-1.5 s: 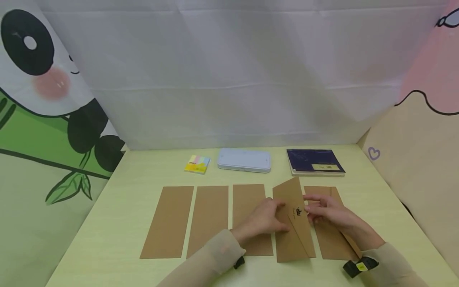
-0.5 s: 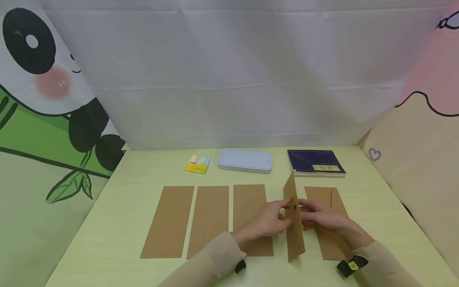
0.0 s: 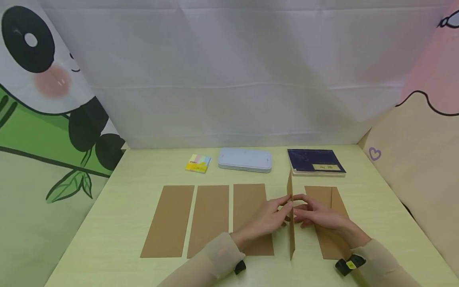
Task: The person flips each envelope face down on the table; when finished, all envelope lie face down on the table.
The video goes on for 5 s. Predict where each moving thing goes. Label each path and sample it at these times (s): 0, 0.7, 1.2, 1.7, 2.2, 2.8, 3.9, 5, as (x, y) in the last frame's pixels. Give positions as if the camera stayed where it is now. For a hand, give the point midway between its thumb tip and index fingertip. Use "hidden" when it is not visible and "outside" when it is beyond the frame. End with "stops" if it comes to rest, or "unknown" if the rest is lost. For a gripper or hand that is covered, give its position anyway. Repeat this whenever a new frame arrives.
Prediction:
left hand: (286, 198) (278, 196) (272, 200) (269, 221) (268, 225) (268, 224) (286, 214) (302, 223)
right hand: (285, 204) (286, 206) (288, 210) (289, 212) (288, 211) (288, 211) (325, 210) (333, 214)

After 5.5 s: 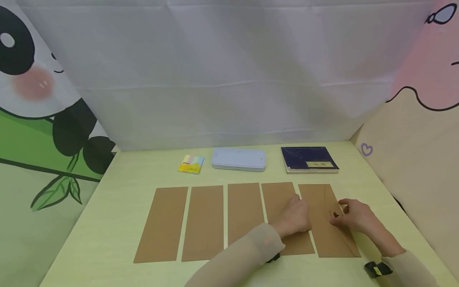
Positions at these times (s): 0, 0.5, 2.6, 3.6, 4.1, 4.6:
brown paper envelope: (327, 219) (329, 217) (325, 201) (322, 202) (324, 207) (324, 212)
left hand: (297, 222) (298, 222) (320, 198) (316, 191) (308, 196) (304, 214)
right hand: (328, 211) (334, 206) (321, 198) (316, 201) (319, 206) (321, 211)

